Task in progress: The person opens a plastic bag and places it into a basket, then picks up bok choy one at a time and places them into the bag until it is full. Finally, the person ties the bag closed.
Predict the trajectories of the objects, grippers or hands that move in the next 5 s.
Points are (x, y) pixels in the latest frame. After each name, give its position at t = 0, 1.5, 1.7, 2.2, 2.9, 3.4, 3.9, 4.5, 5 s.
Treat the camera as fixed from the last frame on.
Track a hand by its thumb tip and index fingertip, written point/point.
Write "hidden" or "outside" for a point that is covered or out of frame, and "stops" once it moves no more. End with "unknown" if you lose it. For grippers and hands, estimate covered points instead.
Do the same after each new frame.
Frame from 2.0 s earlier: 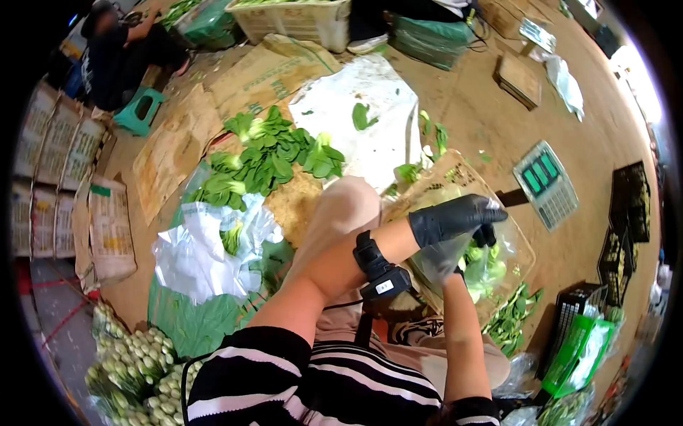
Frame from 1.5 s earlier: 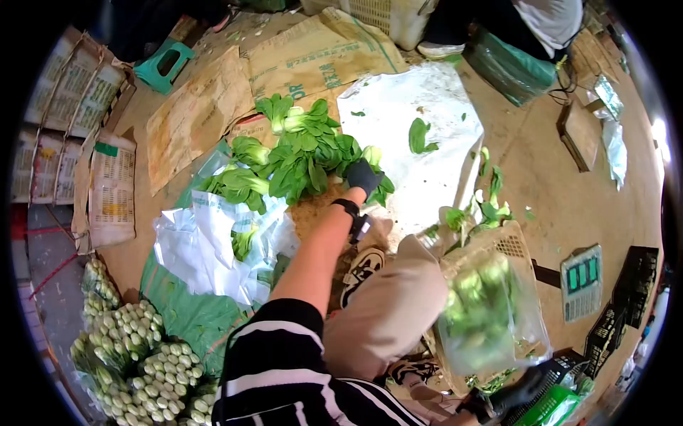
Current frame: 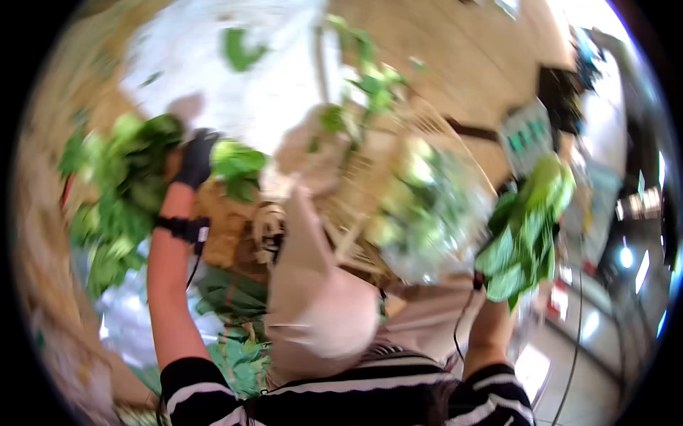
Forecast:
large bok choy: (528, 229) hidden hidden hidden outside (570, 415) (536, 378) outside (446, 395)
left hand: (212, 151)/(219, 130) (398, 342)/(383, 305) (396, 327)/(390, 297) (354, 318)/(381, 277) (414, 327)/(429, 317) (453, 365)/(445, 357) (426, 357)/(423, 348) (407, 325)/(412, 299) (376, 406)/(386, 397)
right hand: (538, 226)/(531, 196) (562, 91)/(513, 8) (281, 81)/(391, 9) (576, 67)/outside (596, 296)/(596, 222) (572, 334)/(607, 271) (509, 295)/(541, 255) (527, 386)/(511, 375) (470, 255)/(460, 216)

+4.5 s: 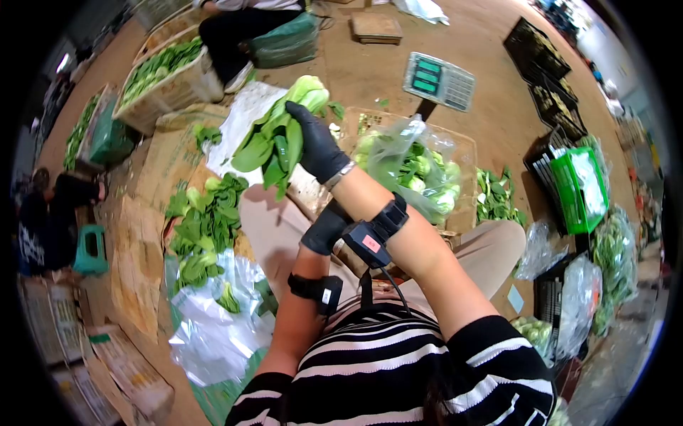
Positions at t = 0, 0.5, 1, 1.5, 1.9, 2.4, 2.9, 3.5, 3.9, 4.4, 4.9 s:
large bok choy: (283, 130) (300, 126) (300, 152) (269, 160) (271, 181) (215, 107) (480, 224) (437, 182) (503, 175) (422, 172) (448, 185)
small bok choy: (273, 187) (273, 187) (273, 187) (273, 187) (268, 194) (204, 135) (462, 221) (431, 174) (491, 169) (427, 163) (464, 170)
bok choy: (226, 186) (226, 186) (234, 190) (251, 207) (279, 217) (190, 178) (437, 221) (394, 176) (454, 164) (392, 147) (429, 137)
left hand: (354, 206)/(358, 192) (296, 225)/(301, 213) (211, 174)/(203, 187) (243, 185)/(228, 180) (257, 204)/(260, 202) (212, 174)/(223, 163) (448, 205)/(455, 196) (414, 151)/(421, 156) (471, 147)/(480, 154) (433, 139)/(434, 147) (457, 172)/(458, 159)
right hand: (291, 99)/(282, 104) (296, 110)/(298, 108) (294, 147)/(296, 144) (272, 163)/(272, 152) (265, 182)/(268, 171) (213, 98)/(223, 62) (495, 203)/(492, 187) (439, 159)/(430, 161) (512, 159)/(518, 149) (427, 158)/(416, 154) (450, 182)/(451, 194)

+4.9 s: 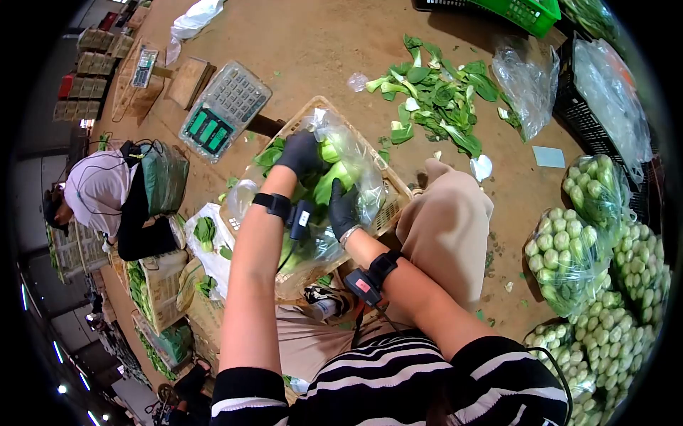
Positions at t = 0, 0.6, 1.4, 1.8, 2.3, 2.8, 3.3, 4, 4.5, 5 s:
clear plastic bag: (326, 202) (326, 202) (291, 197) (265, 223) (259, 221) (276, 219) (283, 212) (293, 204) (297, 207) (302, 212)
small bok choy: (329, 154) (317, 164) hidden hidden hidden hidden hidden hidden hidden hidden
left hand: (327, 162)/(317, 145) (329, 175)/(306, 137) (334, 187)/(304, 138) (332, 187)/(315, 142) (336, 193)/(335, 170) (305, 181)/(290, 161) (278, 152)/(272, 155) (292, 154)/(294, 150) (279, 171)/(284, 175) (296, 157)/(294, 158)
right hand: (333, 178)/(354, 175) (332, 181)/(342, 167) (331, 166)/(347, 151) (274, 140)/(283, 152) (271, 125)/(265, 135) (277, 121)/(277, 129) (274, 130)/(275, 135) (280, 129)/(281, 133) (280, 129)/(282, 132) (276, 148)/(280, 148)

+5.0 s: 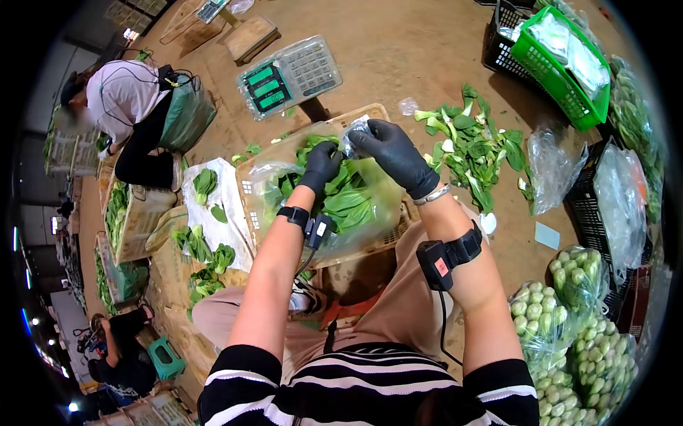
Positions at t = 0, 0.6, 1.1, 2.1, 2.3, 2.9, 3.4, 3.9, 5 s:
clear plastic bag: (333, 200) (335, 197) (339, 194) (310, 183) (329, 187) (271, 181) stops
bok choy: hidden hidden hidden (218, 260) (218, 260) (218, 260) (234, 255) (233, 249) (224, 211)
bok choy: hidden hidden hidden hidden (202, 275) (202, 275) (200, 269) (228, 214) (241, 213)
left hand: (340, 149)/(337, 149) (266, 128)/(271, 128) (324, 124)/(316, 124) (359, 147)/(340, 130) (194, 279)/(191, 273) (229, 278)/(232, 276) (224, 258)/(224, 254) (225, 228)/(225, 225) (208, 210)/(203, 210)
right hand: (354, 132)/(352, 134) (357, 125)/(354, 133) (367, 128)/(361, 135) (380, 133)/(368, 128) (359, 138)/(365, 125) (230, 245)/(223, 237) (210, 244)/(213, 236) (227, 246)/(234, 234) (213, 207)/(234, 196)

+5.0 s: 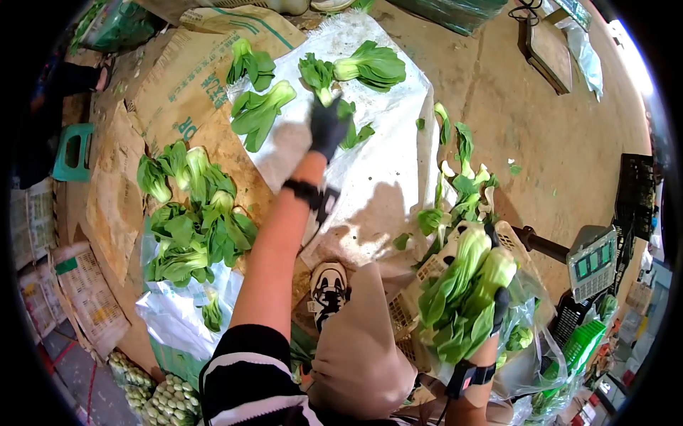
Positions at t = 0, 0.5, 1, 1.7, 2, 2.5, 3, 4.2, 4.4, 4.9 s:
bok choy: (480, 298) (456, 318) (444, 311) (468, 312) (470, 297) (460, 247) (370, 220) (485, 421) (488, 410) outside
bok choy: (454, 277) (425, 301) (412, 297) (435, 303) (436, 287) (430, 235) (355, 219) (476, 395) (479, 385) outside
small bok choy: (318, 78) (293, 103) (294, 93) (365, 218) (365, 218) (365, 218) hidden hidden hidden hidden
leafy bok choy: (371, 66) (371, 66) (371, 66) (374, 66) (373, 80) (343, 248) (346, 236) (479, 410) (477, 401) outside
left hand: (355, 116)/(345, 100) (314, 124)/(303, 125) (310, 105)/(290, 100) (358, 76)/(348, 49) (352, 89)/(340, 68) (319, 231)/(336, 213) (339, 221)/(338, 223) (495, 423)/(501, 401) (495, 412)/(500, 394) outside
right hand: (492, 293)/(475, 252) (472, 302)/(452, 257) (462, 296)/(440, 264) (472, 279)/(450, 244) (476, 268)/(455, 237) (451, 230)/(452, 185) (352, 217)/(373, 170) (513, 418)/(525, 388) (516, 408)/(520, 375) outside

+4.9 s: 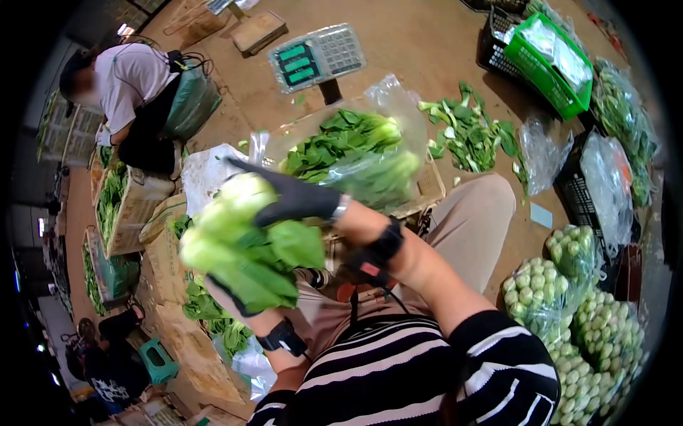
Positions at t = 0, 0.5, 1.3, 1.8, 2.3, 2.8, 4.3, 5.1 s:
clear plastic bag: (352, 154) (352, 154) (352, 154) (339, 169) (343, 163) (336, 163) (309, 172) (309, 172)
bok choy: (267, 218) (389, 155) (334, 144) (328, 135) (329, 132) (330, 133) hidden hidden
bok choy: (245, 234) (366, 170) (338, 162) (329, 156) (326, 164) hidden hidden hidden
leafy bok choy: (229, 266) (352, 189) (346, 186) (338, 178) (340, 184) (340, 186) hidden hidden
left hand: (222, 255)/(226, 229) (311, 175)/(345, 153) (337, 176)/(345, 167) (347, 171)/(355, 168) (346, 187)/(348, 181) (334, 179)/(317, 161) (222, 289)/(228, 287) (225, 242)/(223, 236)
right hand: (258, 213)/(241, 159) (353, 131)/(358, 113) (332, 159)/(314, 139) (329, 161)/(315, 137) (331, 172)/(316, 141) (338, 178)/(320, 150) (279, 229)/(268, 213) (225, 228)/(227, 215)

